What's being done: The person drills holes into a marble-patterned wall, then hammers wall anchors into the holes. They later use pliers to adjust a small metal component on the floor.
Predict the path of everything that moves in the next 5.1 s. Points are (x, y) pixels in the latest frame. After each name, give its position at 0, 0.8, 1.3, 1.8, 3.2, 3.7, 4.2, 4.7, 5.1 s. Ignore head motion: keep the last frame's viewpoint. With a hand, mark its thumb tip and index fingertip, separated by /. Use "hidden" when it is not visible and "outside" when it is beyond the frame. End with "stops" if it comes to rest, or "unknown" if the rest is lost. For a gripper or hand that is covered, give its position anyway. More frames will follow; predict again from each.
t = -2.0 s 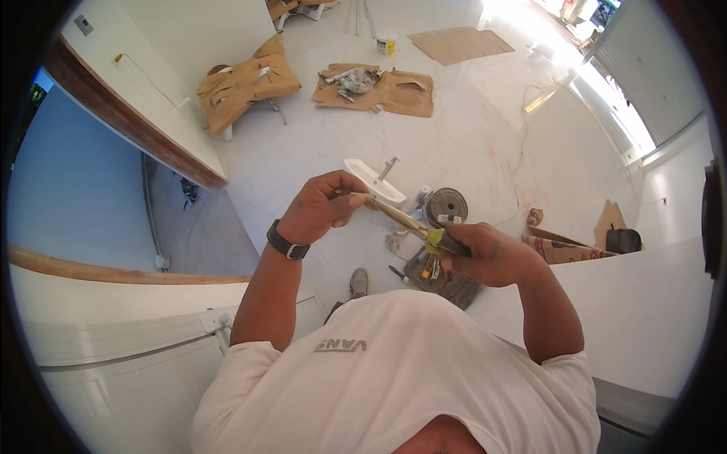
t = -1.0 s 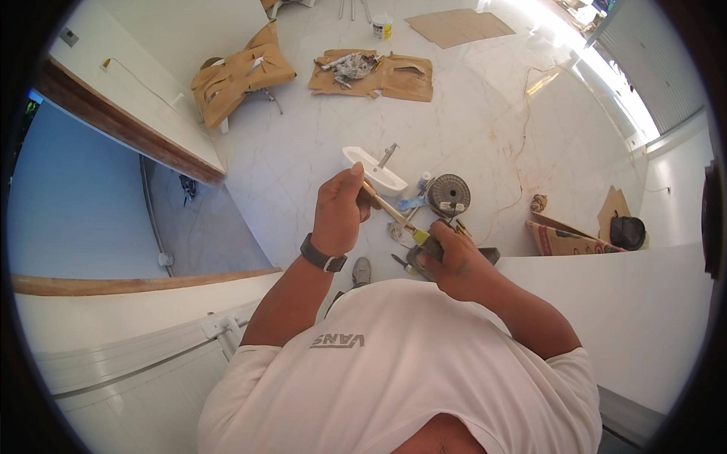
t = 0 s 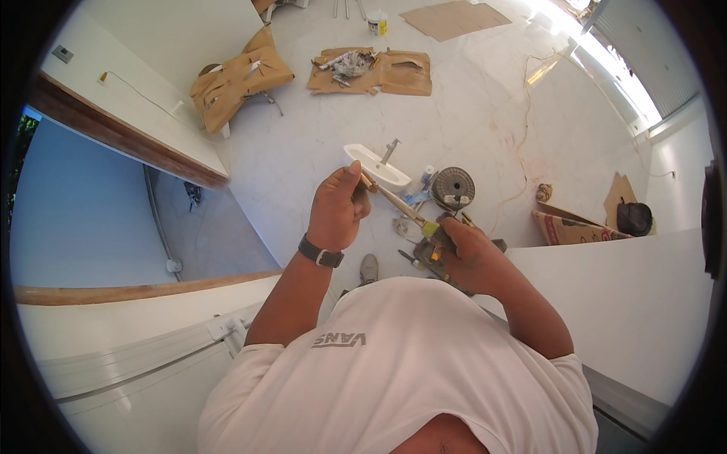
small brass bolt fitting: (366, 180) (370, 180) (374, 183) (376, 186) (366, 203) (368, 207) (370, 209) (369, 205) (366, 198)
left hand: (352, 163)/(364, 182) (363, 167)/(367, 183) (369, 174)/(379, 190) (377, 179)/(372, 182) (358, 189)/(358, 202) (362, 196)/(368, 206) (363, 198)/(367, 207) (359, 188)/(371, 210) (351, 179)/(370, 204)
right hand: (440, 252)/(447, 239) (429, 253)/(442, 245) (424, 250)/(438, 241) (428, 248)/(440, 240) (459, 240)/(451, 224) (452, 250)/(447, 231) (456, 254)/(450, 234) (441, 256)/(449, 241) (434, 254)/(444, 243)

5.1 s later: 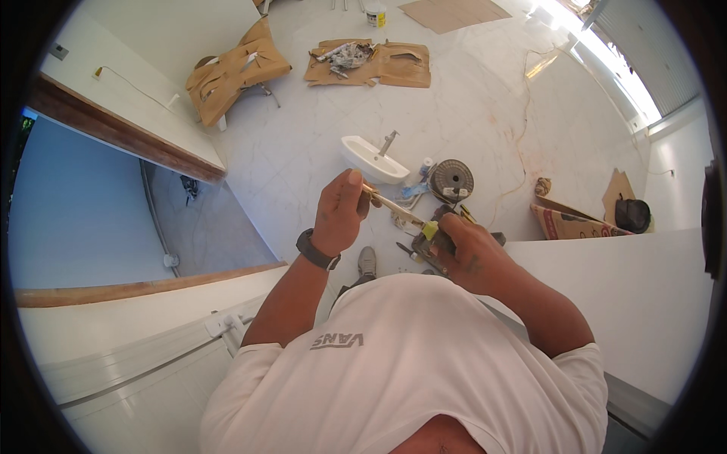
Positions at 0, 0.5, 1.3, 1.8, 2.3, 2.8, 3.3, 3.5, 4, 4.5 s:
left hand: (351, 171)/(371, 197) (356, 174)/(373, 198) (361, 174)/(378, 196) (363, 175)/(381, 197) (360, 174)/(377, 190) (360, 167)/(374, 185) (363, 174)/(377, 190) (367, 175)/(379, 191) stops
right hand: (436, 248)/(446, 237) (440, 249)/(450, 236) (441, 248)/(450, 235) (440, 250)/(449, 236) (431, 253)/(446, 244) (443, 249)/(450, 239) (440, 257)/(450, 253) stops

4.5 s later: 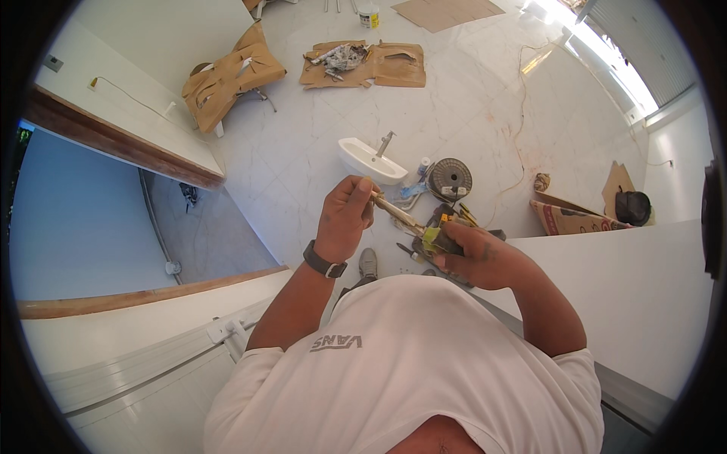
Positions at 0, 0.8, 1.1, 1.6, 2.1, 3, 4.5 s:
green-handled needle-nose pliers: (421, 232) (421, 233) (419, 235) (418, 234) (419, 225) (423, 191) (452, 183)
small brass bolt fitting: (375, 195) (375, 198) (371, 201) (367, 203) (364, 196) (388, 186) (415, 198)
left hand: (363, 180)/(377, 194) (363, 180)/(377, 195) (361, 178)/(376, 202) (356, 174)/(369, 198) (352, 178)/(367, 195) (374, 172)/(395, 182) (400, 198)/(411, 200)
right hand: (439, 259)/(449, 253) (439, 260)/(450, 252) (433, 260)/(447, 251) (428, 257)/(445, 250) (432, 252)/(445, 241) (406, 215)/(408, 186) (428, 192)/(430, 183)

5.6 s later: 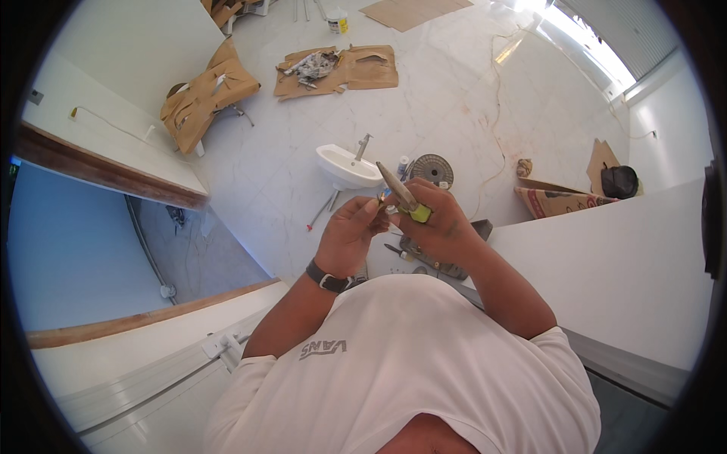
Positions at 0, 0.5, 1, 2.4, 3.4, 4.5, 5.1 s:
green-handled needle-nose pliers: (411, 204) (420, 206) (416, 220) (424, 204) (431, 199) (437, 203) (425, 186)
small brass bolt fitting: (382, 200) (394, 213) (398, 225) (395, 217) (401, 220) (351, 185) (350, 190)
left hand: (368, 204)/(380, 207) (387, 221)/(395, 211) (392, 230)/(401, 221) (396, 225)/(393, 222) (403, 227)/(400, 223) (350, 196)/(354, 189) (352, 198)/(354, 191)
right hand: (394, 217)/(394, 203) (402, 219)/(403, 206) (410, 231)/(408, 220) (402, 217)/(402, 212) (411, 207)/(399, 207) (462, 234)/(457, 221) (468, 201)/(450, 189)

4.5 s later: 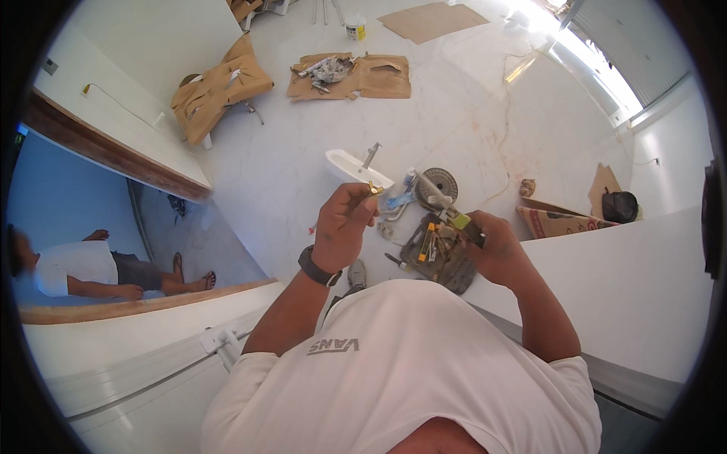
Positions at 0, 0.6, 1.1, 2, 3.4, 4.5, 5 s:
green-handled needle-nose pliers: (451, 215) (443, 197) (444, 199) (448, 207) (434, 239) (429, 223) (430, 220)
small brass bolt fitting: (373, 190) (371, 194) (372, 197) (380, 208) (373, 235) (352, 211) (357, 209)
left hand: (370, 200)/(374, 194) (373, 202)/(374, 196) (374, 205)/(377, 201) (379, 214)/(380, 214) (358, 225)/(370, 234) (345, 220)/(354, 213) (354, 217)/(361, 203)
right hand: (473, 246)/(469, 233) (482, 214)/(468, 201) (482, 213)/(470, 203) (471, 223)/(474, 210) (447, 262)/(457, 251) (447, 250)/(453, 244) (460, 241)/(466, 232)

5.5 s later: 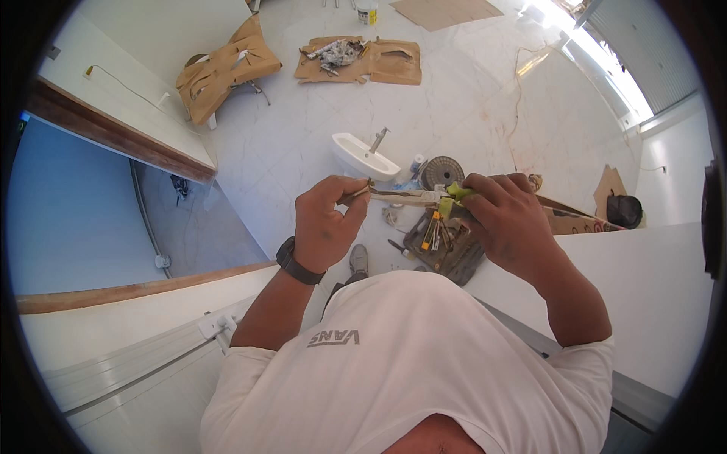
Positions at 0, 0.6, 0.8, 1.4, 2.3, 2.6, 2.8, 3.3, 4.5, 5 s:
green-handled needle-nose pliers: (438, 199) (438, 196) (438, 196) (439, 196) (442, 198) (444, 202) (444, 203) (453, 216) (442, 209) (462, 213)
small brass bolt fitting: (360, 191) (359, 192) (360, 192) (362, 193) (365, 194) (368, 200) (369, 199) (382, 213) (367, 206) (374, 201)
right hand: (467, 222)/(470, 207) (472, 219)/(472, 204) (472, 219)/(472, 204) (478, 218)/(473, 205) (479, 218)/(477, 206) (474, 223)/(476, 211) (477, 225)/(474, 212) (483, 235)/(478, 219) (461, 239)/(452, 214) (462, 254)/(449, 236)

